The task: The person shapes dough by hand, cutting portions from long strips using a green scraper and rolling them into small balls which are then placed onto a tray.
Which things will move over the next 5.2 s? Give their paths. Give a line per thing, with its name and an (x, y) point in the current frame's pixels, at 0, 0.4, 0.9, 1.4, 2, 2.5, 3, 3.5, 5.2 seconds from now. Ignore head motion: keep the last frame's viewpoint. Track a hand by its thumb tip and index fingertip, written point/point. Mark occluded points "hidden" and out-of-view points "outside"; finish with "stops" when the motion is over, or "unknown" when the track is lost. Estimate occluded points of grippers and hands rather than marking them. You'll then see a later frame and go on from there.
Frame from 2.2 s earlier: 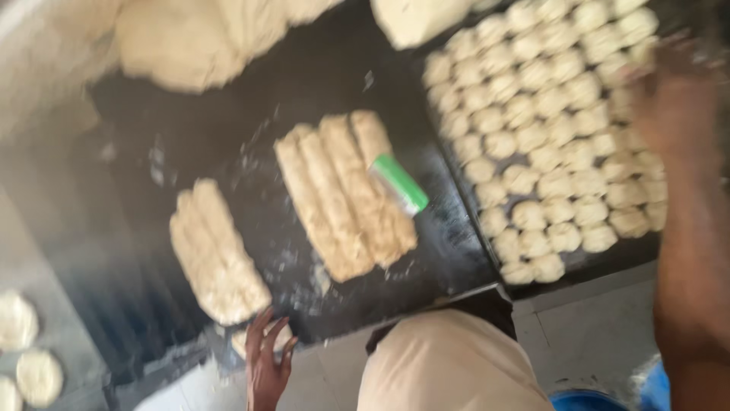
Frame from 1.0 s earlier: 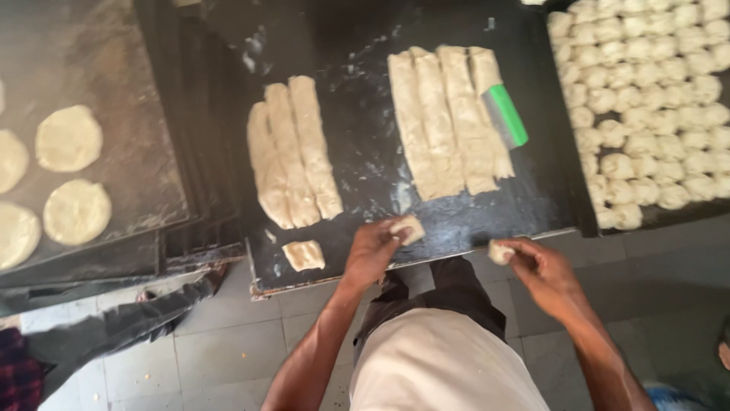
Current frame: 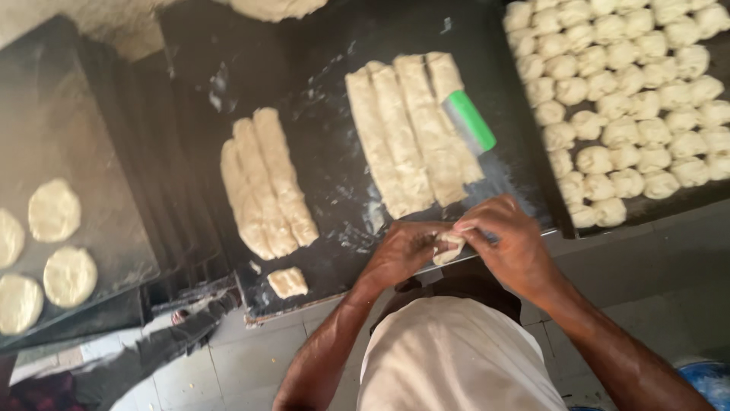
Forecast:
small dough piece: (448, 245) (552, 200) hidden hidden hidden hidden hidden hidden hidden
small dough piece: (287, 282) (287, 282) (287, 282) (287, 283) (380, 254) (385, 268) (351, 282) (373, 237) hidden
left hand: (446, 248)/(454, 229) (530, 220)/(560, 201) (342, 203)/(331, 188) (285, 288)/(283, 279) (377, 259)/(386, 247) (382, 280)/(389, 245) (361, 286)/(369, 262) (376, 238)/(373, 221) (317, 282)/(318, 265)
right hand: (459, 242)/(457, 230) (542, 209)/(540, 193) (718, 63)/outside (504, 190)/(503, 180) (471, 214)/(469, 204) (400, 271)/(392, 239) (368, 280)/(365, 262) (411, 324)/(396, 324) (508, 63)/(522, 29)

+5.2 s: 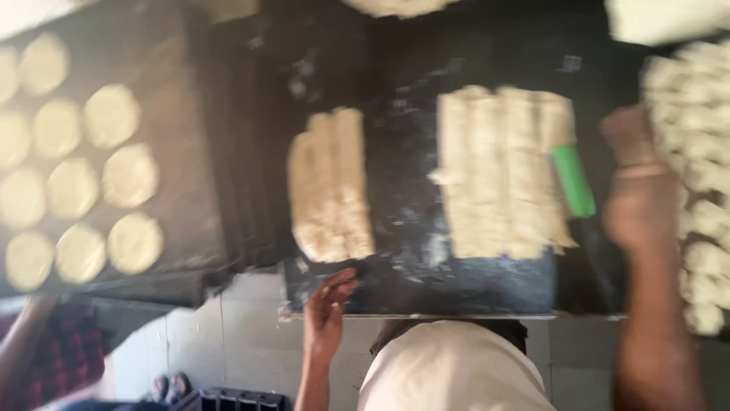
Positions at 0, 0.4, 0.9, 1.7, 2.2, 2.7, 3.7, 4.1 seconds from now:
green dough scraper: (573, 180) (573, 180) (573, 180) (573, 180) (573, 180) (573, 180) (354, 281) (342, 272)
long dough strip: (354, 183) (354, 183) (382, 256) (451, 291) (457, 287) (430, 299) (422, 302) (409, 306)
left hand: (342, 298)/(347, 280) (282, 335)/(288, 315) (367, 277)/(361, 225) (527, 314)/(514, 270) (387, 306)/(372, 279) (318, 314)/(327, 295) (324, 319)/(310, 285) (310, 314)/(302, 293)
right hand: (632, 146)/(656, 114) (323, 119)/(344, 111) (394, 304)/(370, 227) (568, 307)/(565, 280) (427, 345)/(466, 284) (312, 364)/(345, 302) (343, 267)/(347, 244) (332, 291)/(336, 271)

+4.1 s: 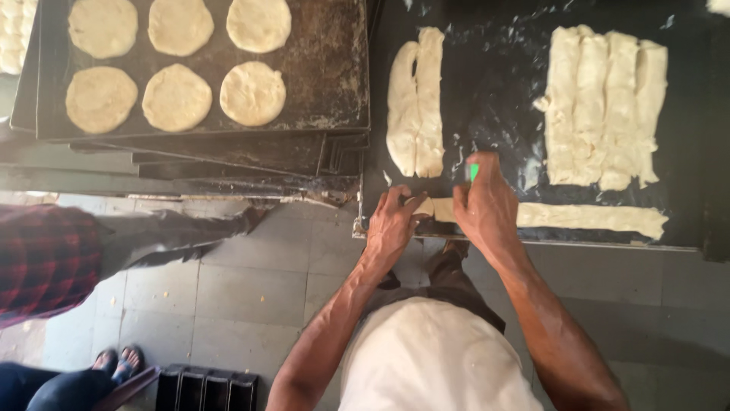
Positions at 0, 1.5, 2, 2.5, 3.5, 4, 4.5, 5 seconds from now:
green dough scraper: (474, 175) (666, 199) (677, 113) stops
small dough piece: hidden (528, 209) (556, 193) (597, 206) (670, 210) outside hidden hidden
small dough piece: hidden (597, 217) (597, 217) (597, 217) (597, 217) (597, 217) (600, 207) (511, 139)
left hand: (423, 220)/(425, 193) (533, 219)/(525, 195) (567, 202)/(550, 182) (584, 227)/(590, 176) (646, 216)/(666, 211) (705, 161)/(716, 152) (652, 217)/(663, 194) (527, 128)/(524, 132)
right hand: (461, 192)/(477, 168) (687, 168)/(712, 150) (669, 254)/(664, 237) (603, 209)/(608, 179) (669, 237)/(687, 208) outside unknown

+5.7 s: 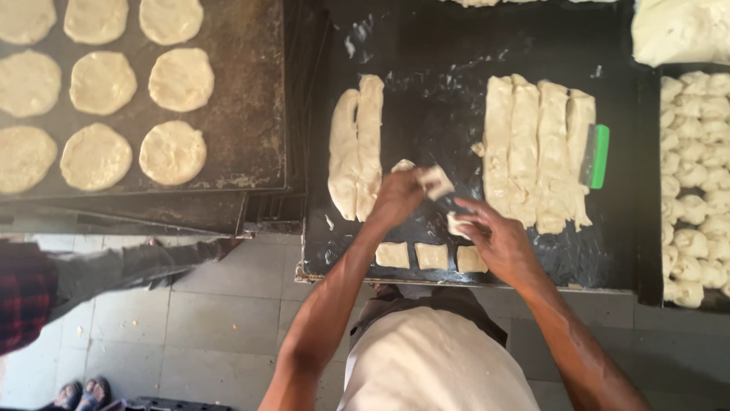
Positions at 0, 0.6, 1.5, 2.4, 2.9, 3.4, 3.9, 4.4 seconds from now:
small dough piece: (435, 182) (454, 232) (601, 257) hidden hidden hidden hidden hidden
small dough piece: (471, 259) (471, 259) (471, 259) (471, 259) (440, 200) (442, 179) (460, 229) (480, 239)
left hand: (432, 182)/(432, 166) (453, 240)/(469, 215) (622, 250)/(623, 249) (470, 236)/(486, 219) (429, 197)/(431, 186) (447, 178)/(442, 166) (462, 230)/(471, 211) (488, 254)/(499, 229)
right hand: (462, 227)/(458, 204) (472, 250)/(476, 226) (634, 279)/(646, 263) unknown

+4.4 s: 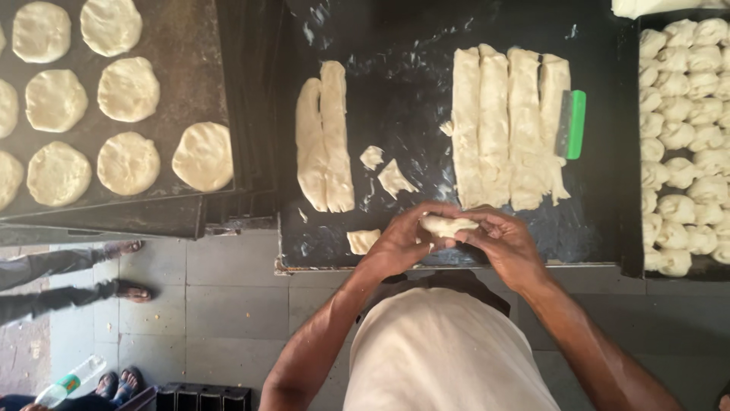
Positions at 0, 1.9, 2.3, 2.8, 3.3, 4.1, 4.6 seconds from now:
small dough piece: hidden (396, 224) (357, 241) (376, 227) (370, 206) (387, 205) (406, 206)
left hand: (451, 243)/(460, 216) (404, 233)/(413, 215) (360, 244)/(355, 221) (369, 232)/(372, 216) (367, 210)/(367, 194) (385, 217)/(397, 197) (399, 225)/(407, 193)

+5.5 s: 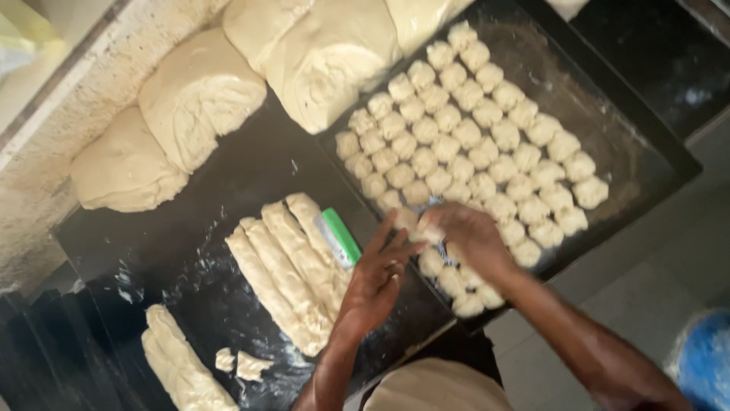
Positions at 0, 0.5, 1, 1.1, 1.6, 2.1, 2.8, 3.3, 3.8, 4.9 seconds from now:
small dough piece: hidden hidden (285, 410) (285, 402) (264, 383) (284, 386) (293, 398) (346, 322) (590, 68) hidden
left hand: (395, 276)/(415, 253) (280, 348)/(278, 333) outside outside outside/(241, 403) outside/(279, 402) outside/(260, 391) (326, 346)/(339, 327) (360, 275)/(361, 246) outside
right hand: (442, 222)/(429, 217) (470, 59)/(507, 10) (318, 240)/(300, 233) (287, 310)/(276, 303) (269, 376)/(261, 374) outside outside (341, 374)/(325, 358) (606, 72)/(575, 67) (226, 258)/(232, 232)

